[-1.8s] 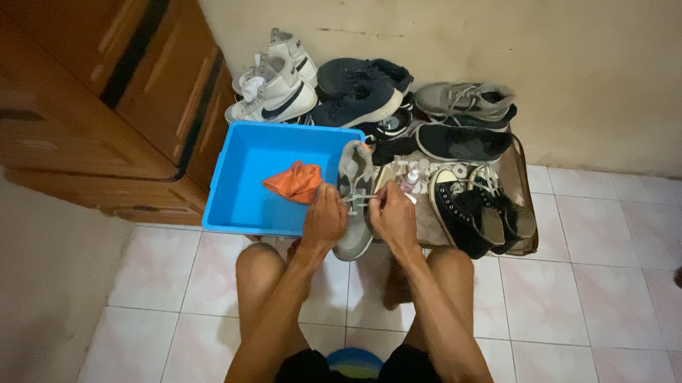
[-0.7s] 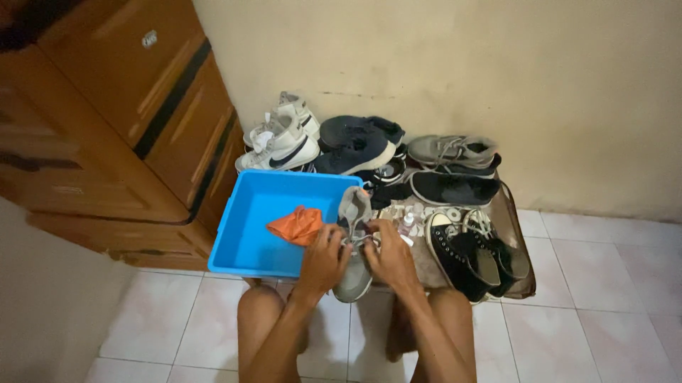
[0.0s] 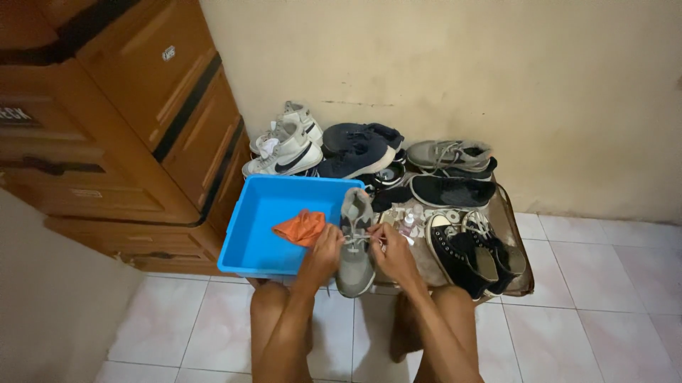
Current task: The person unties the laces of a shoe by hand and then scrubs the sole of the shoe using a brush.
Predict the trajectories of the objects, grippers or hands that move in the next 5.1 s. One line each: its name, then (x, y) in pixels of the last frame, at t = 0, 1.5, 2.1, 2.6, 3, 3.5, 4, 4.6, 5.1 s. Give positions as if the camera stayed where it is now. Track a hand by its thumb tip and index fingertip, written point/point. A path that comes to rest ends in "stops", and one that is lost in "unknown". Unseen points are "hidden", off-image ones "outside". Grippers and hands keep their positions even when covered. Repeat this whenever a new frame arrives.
right hand: (371, 238)/(374, 238) (378, 230)/(380, 239) (363, 238)/(365, 238) (356, 238)/(361, 239) (356, 239)/(359, 235) (364, 235)/(366, 235) (362, 238)/(363, 231) (382, 228)/(385, 230) (373, 228)/(380, 231)

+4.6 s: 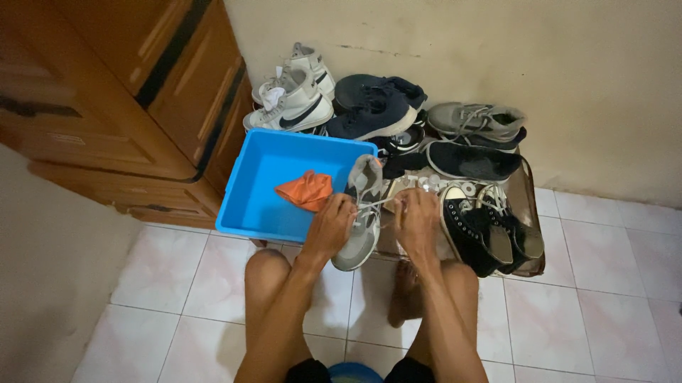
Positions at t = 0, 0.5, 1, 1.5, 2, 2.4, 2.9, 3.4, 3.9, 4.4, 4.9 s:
white shoelace: (369, 206) (367, 205) (364, 214) (355, 214) (357, 211) (359, 213) (360, 213) (356, 213) (357, 214) (361, 212) (368, 209)
left hand: (356, 212)/(351, 212) (356, 211)/(351, 212) (356, 213)/(350, 216) (337, 212)/(344, 208) (344, 204)/(347, 209) (347, 203)/(351, 208) (354, 217)/(362, 199) (328, 189)/(340, 200) (345, 214)/(356, 203) (352, 214)/(358, 203) (358, 214)/(356, 204)
right hand: (397, 200)/(399, 202) (387, 199)/(393, 202) (373, 217)/(375, 219) (363, 211)/(364, 209) (370, 206)/(370, 206) (373, 211)/(368, 214) (369, 206)/(371, 204) (396, 195)/(379, 186) (364, 216)/(369, 215) (371, 206)/(374, 207) (389, 204)/(388, 203)

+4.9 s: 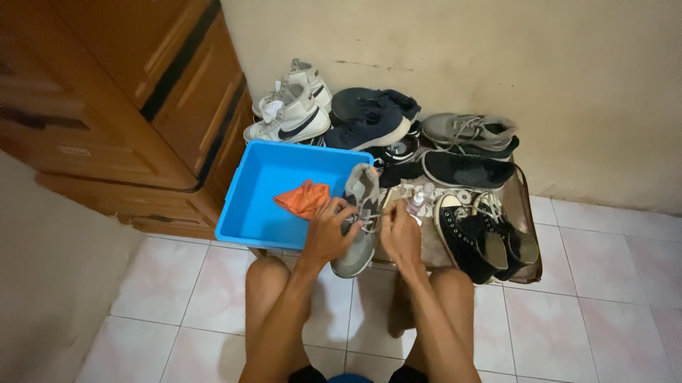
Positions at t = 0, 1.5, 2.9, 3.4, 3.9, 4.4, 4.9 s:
white shoelace: (369, 219) (371, 222) (362, 235) (360, 227) stops
left hand: (359, 224)/(357, 214) (365, 232)/(358, 220) (350, 231)/(348, 229) (352, 238)/(352, 227) (355, 238)/(352, 226) (356, 242)/(356, 225) (348, 234)/(351, 224)
right hand: (389, 214)/(388, 213) (391, 210)/(392, 210) (372, 224)/(373, 221) (368, 229)/(367, 229) (359, 234)/(362, 232) (357, 230)/(362, 231) (365, 235)/(374, 233)

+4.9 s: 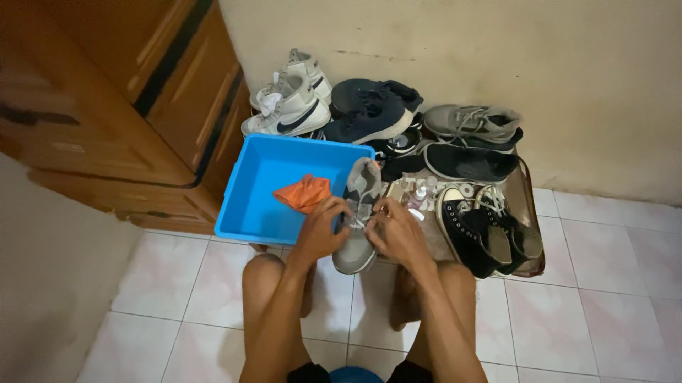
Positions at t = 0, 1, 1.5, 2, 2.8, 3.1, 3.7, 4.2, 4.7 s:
left hand: (349, 229)/(352, 218) (348, 230)/(353, 221) (351, 222)/(348, 224) (347, 220)/(347, 222) (340, 215)/(341, 216) (349, 227)/(347, 220) (343, 228)/(345, 224) (341, 217)/(344, 220) (345, 226)/(350, 222)

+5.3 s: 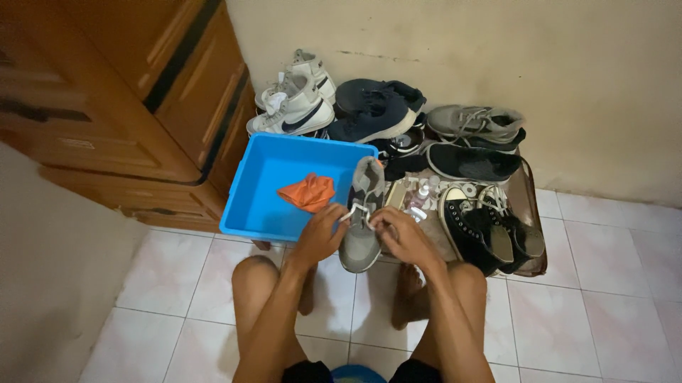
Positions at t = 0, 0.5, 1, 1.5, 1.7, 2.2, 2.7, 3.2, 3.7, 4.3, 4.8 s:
white shoelace: (359, 213) (367, 218) (356, 215) (363, 213) (361, 211) (360, 209) (359, 212) (362, 210) (366, 213) (369, 217) (370, 222)
left hand: (348, 220)/(350, 220) (362, 221)/(361, 216) (345, 211)/(338, 222) (344, 214)/(346, 217) (340, 222)/(345, 214) (339, 206)/(343, 211) (342, 237)/(348, 211) (342, 213)/(344, 218) (346, 219)/(349, 201) (364, 224)/(359, 217) (360, 233)/(364, 226)
right hand: (377, 228)/(373, 225) (374, 213)/(373, 211) (370, 232)/(363, 219) (378, 216)/(379, 219) (369, 231)/(373, 221) (374, 216)/(381, 222) (371, 237)/(370, 226) (375, 219)/(377, 221) (381, 225)/(380, 214) (383, 209)/(377, 205) (377, 234)/(378, 226)

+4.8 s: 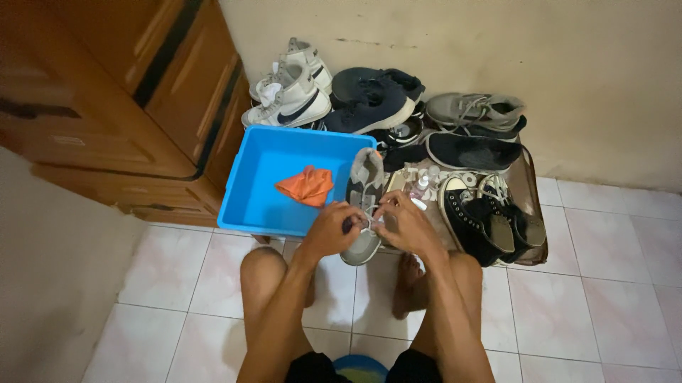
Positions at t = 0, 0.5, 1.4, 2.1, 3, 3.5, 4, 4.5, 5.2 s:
white shoelace: (370, 216) (366, 206) (371, 218) (362, 217) (362, 220) (363, 219) (362, 224) (375, 214) (355, 225)
left hand: (360, 227)/(364, 220) (356, 203)/(356, 210) (362, 224)/(355, 214) (359, 222)/(351, 214) (357, 223)/(351, 211) (356, 223)/(351, 212) (356, 223)/(352, 211) (355, 221)/(351, 211) (345, 216)/(344, 212)
right hand: (377, 228)/(378, 220) (385, 203)/(381, 189) (379, 214)/(379, 218) (362, 215)/(367, 220) (366, 219)/(367, 216) (370, 219)/(371, 220) (363, 220)/(366, 220) (410, 220)/(406, 226) (361, 223)/(357, 208)

